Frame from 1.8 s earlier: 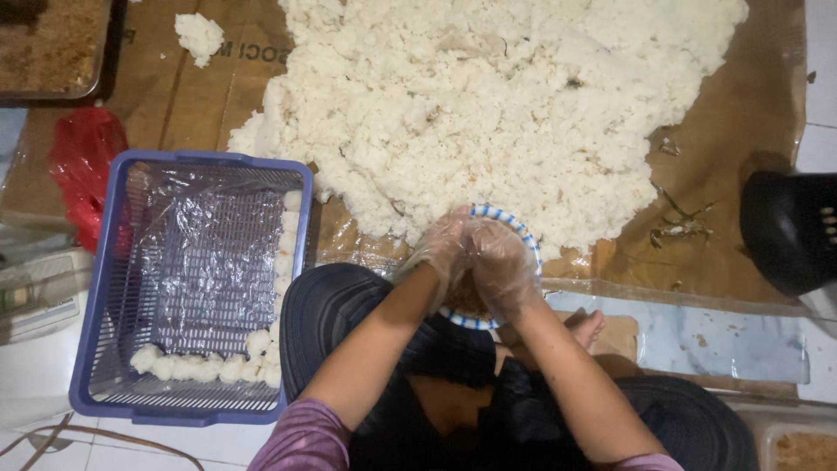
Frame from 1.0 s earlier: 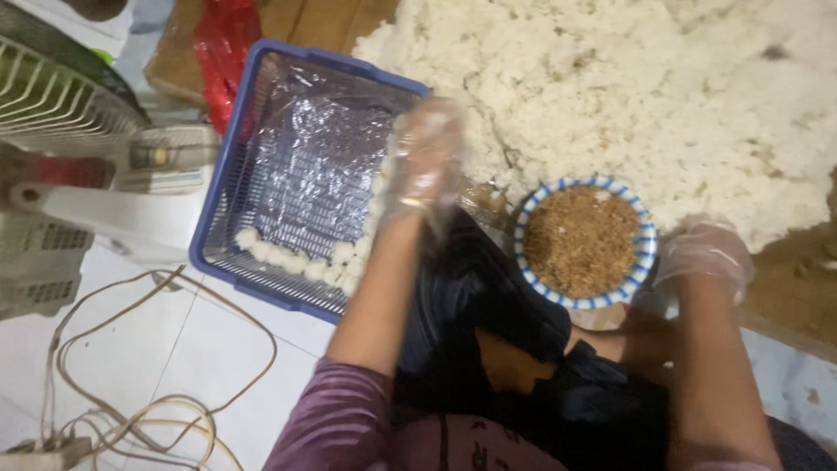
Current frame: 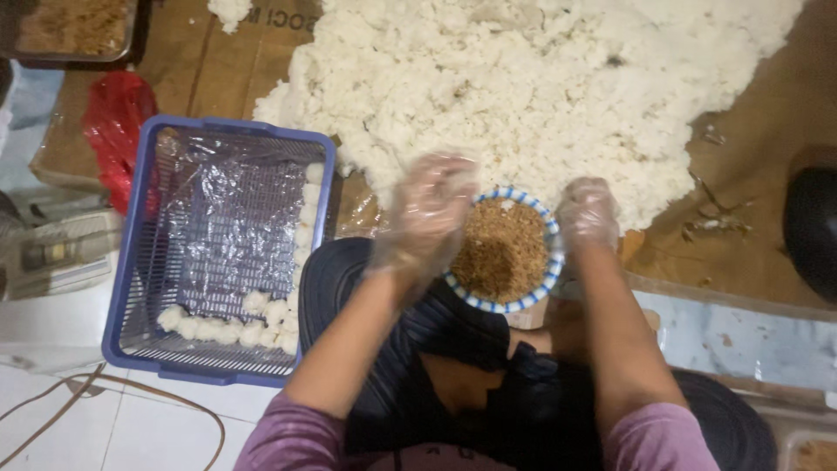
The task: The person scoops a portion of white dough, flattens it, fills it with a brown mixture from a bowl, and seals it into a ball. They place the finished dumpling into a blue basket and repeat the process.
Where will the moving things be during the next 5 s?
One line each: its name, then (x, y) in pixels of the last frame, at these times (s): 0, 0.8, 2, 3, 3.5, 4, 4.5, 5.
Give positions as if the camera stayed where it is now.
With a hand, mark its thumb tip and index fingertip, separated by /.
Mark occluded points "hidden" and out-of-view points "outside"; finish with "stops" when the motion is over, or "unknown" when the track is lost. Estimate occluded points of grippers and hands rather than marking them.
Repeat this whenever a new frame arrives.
white rice dumpling: (585, 196) (483, 223) (485, 225) (497, 214) (485, 208) (481, 221) (230, 216) (232, 260)
left hand: (459, 188)/(456, 169) (497, 220)/(495, 202) (490, 204)/(497, 206) (481, 191)/(514, 213) (478, 182)/(483, 193) (509, 215)/(510, 198) (260, 199)/(257, 196) (280, 290)/(259, 293)
right hand: (571, 214)/(568, 207) (489, 220)/(495, 212) (498, 217)/(492, 210) (505, 227)/(504, 219) (499, 208)/(489, 185) (561, 224)/(561, 221) (563, 251)/(570, 236) (579, 224)/(577, 213)

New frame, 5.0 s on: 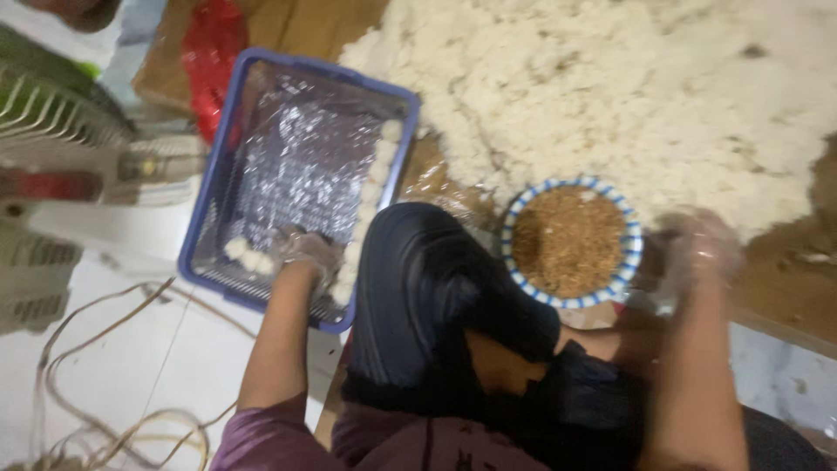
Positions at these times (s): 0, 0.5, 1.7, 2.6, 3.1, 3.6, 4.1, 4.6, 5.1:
white rice dumpling: (304, 209) (293, 246) stops
white rice dumpling: (683, 225) (677, 236) (568, 210) (564, 195) (573, 210) (580, 195) (578, 211) (592, 172) (573, 197)
left hand: (339, 243)/(319, 242) (548, 159)/(533, 111) (573, 164)/(599, 185) (558, 204)/(555, 186) (577, 200)/(592, 192) (565, 174)/(588, 175) (571, 170)/(597, 201) (575, 176)/(567, 180) (567, 205)/(581, 190)
right hand: (664, 231)/(663, 219) (647, 226)/(658, 217) (584, 201)/(571, 188) (585, 231)/(574, 231) (588, 205)/(582, 204) (596, 206)/(590, 200) (561, 213)/(563, 192) (592, 184)/(590, 163) (576, 208)/(569, 203)

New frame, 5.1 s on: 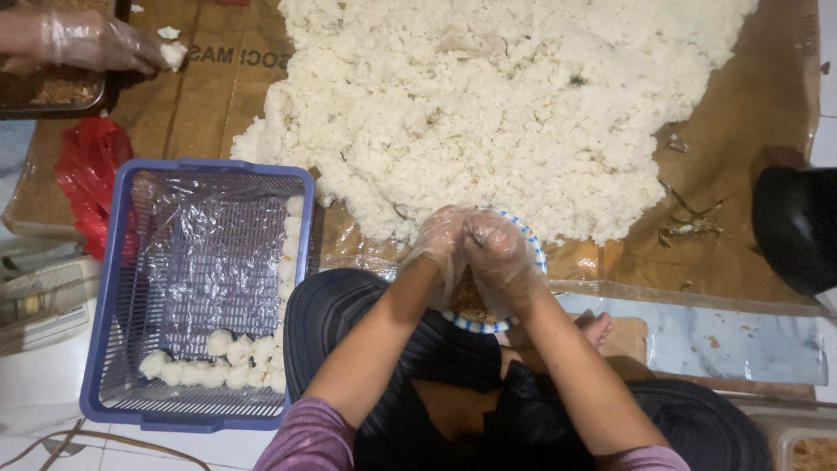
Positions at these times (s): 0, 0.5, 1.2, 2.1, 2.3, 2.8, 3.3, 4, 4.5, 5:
white rice dumpling: (466, 233) (464, 221) (197, 251) (188, 344) stops
white rice dumpling: hidden hidden hidden (551, 183) (465, 197) (458, 194) (466, 207) (475, 213) (456, 224) (466, 186)
left hand: (474, 236)/(482, 220) (466, 200)/(463, 211) (233, 242)/(222, 237) (472, 162)/(481, 156) (454, 165)/(485, 167) (476, 203)/(450, 173) (467, 205)/(477, 188) (468, 193)/(482, 189) (460, 189)/(489, 206) (452, 185)/(471, 199)
right hand: (472, 241)/(465, 239) (464, 228)/(461, 218) (516, 207)/(504, 191) (529, 196)/(543, 201) (473, 200)/(475, 182) (483, 192)/(486, 189) (488, 253)/(478, 249) (497, 211)/(492, 201) (452, 227)/(445, 197) (480, 196)/(466, 181)

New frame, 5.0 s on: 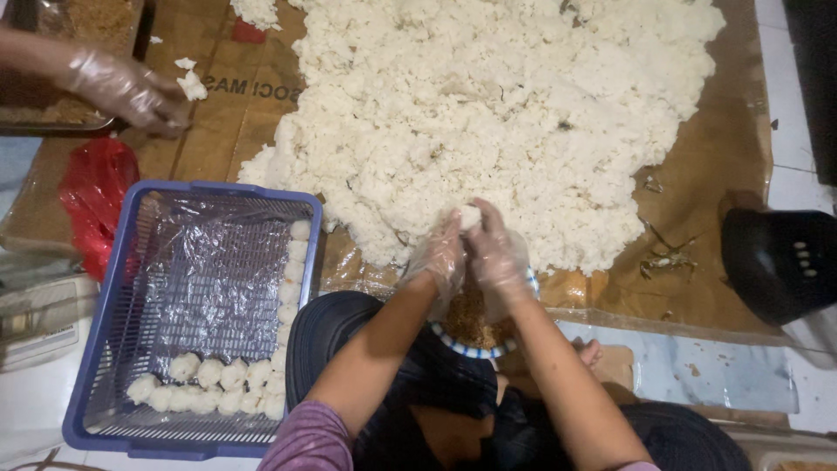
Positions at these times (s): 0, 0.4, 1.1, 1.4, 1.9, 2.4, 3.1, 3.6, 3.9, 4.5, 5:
white rice dumpling: (468, 217) (459, 239) (462, 240) (460, 241) (445, 244) (448, 230) (462, 243) (333, 220) (281, 264) (163, 365) (163, 365)
white rice dumpling: hidden hidden hidden hidden hidden hidden hidden hidden hidden (543, 229) (453, 255)
left hand: (457, 215)/(473, 229) (461, 213)/(469, 227) (452, 212)/(462, 229) (470, 235)/(471, 239) (416, 201)/(461, 214) (439, 203)/(457, 228) (463, 219)/(469, 232) (345, 222)/(340, 207) (187, 323)/(175, 326) (375, 235)/(356, 207) (446, 216)/(480, 235)
right hand: (482, 226)/(469, 212) (460, 246)/(457, 244) (461, 247)/(454, 235) (461, 248)/(460, 246) (450, 250)/(440, 239) (456, 232)/(445, 218) (523, 220)/(513, 195) (545, 243)/(546, 227) (546, 236)/(548, 222) (530, 256)/(543, 236) (458, 273)/(449, 254)

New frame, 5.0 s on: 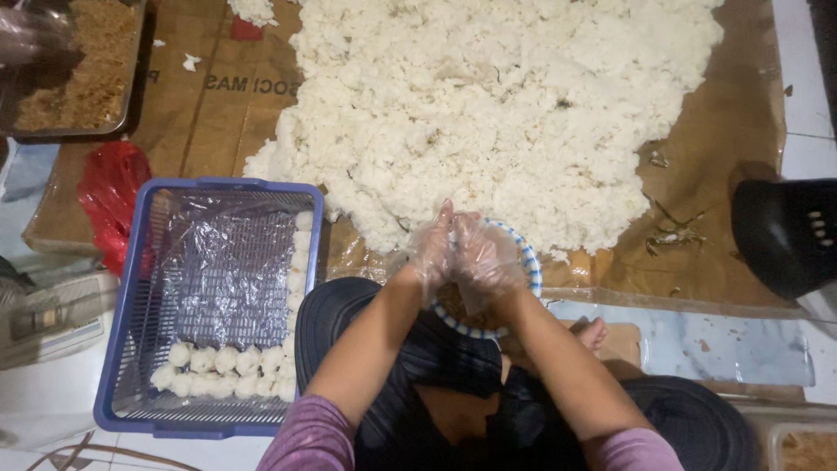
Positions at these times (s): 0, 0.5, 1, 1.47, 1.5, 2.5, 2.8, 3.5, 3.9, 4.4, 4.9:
white rice dumpling: (454, 238) (460, 229) (464, 234) (467, 236) (467, 236) (471, 231) (471, 233) (467, 229) (451, 229) (468, 221) (456, 220)
left hand: (446, 200)/(481, 217) (460, 222)/(461, 218) (464, 220)/(465, 213) (462, 240)/(472, 229) (464, 244)/(475, 234) (464, 224)/(472, 216) (478, 238)/(477, 213) (457, 208)/(471, 214) (440, 201)/(479, 219) (452, 195)/(466, 212) (458, 201)/(459, 200)
right hand: (459, 255)/(449, 237) (552, 269)/(554, 249) (474, 219)/(470, 218) (486, 244)/(488, 252) (485, 240)/(489, 248) (493, 228)/(493, 229) (578, 213)/(608, 203) (531, 231)/(529, 229) (452, 245)/(447, 221) (485, 194)/(477, 209) (452, 229)/(452, 223)

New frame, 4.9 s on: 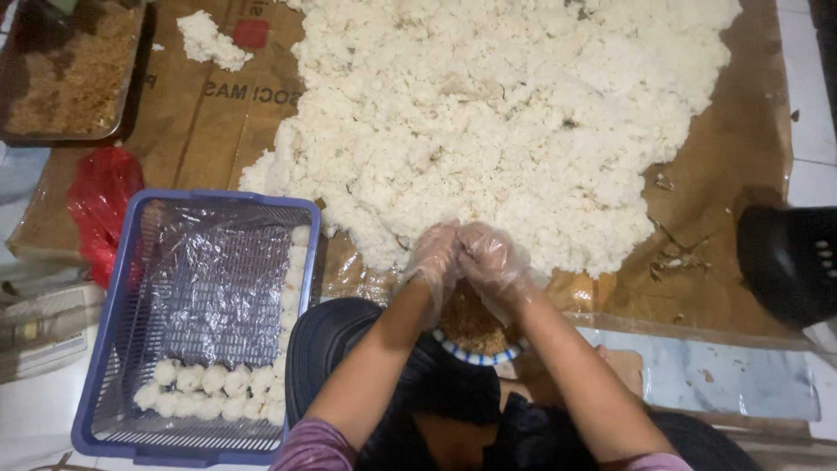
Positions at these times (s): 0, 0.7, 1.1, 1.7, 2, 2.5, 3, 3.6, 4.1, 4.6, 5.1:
white rice dumpling: (458, 246) (467, 250) (285, 246) hidden hidden hidden (150, 375) stops
white rice dumpling: hidden hidden hidden hidden hidden (578, 228) (459, 258) (463, 255) (474, 257) (459, 260) (472, 265)
left hand: (460, 221)/(461, 220) (478, 260)/(476, 232) (301, 250)/(290, 235) (159, 351)/(151, 339) (168, 361)/(169, 362) (201, 300)/(195, 299) (460, 224)/(479, 251) (454, 247)/(453, 239) (473, 253)/(474, 240) (449, 232)/(473, 239) (463, 235)/(476, 253)
right hand: (453, 252)/(453, 245) (503, 211)/(506, 198) (521, 223)/(522, 217) (525, 234)/(524, 218) (519, 218)/(519, 211) (548, 233)/(562, 225) (460, 264)/(460, 242) (490, 282)/(497, 285) (476, 254)/(473, 246) (470, 264)/(463, 255) (475, 252)/(480, 259)

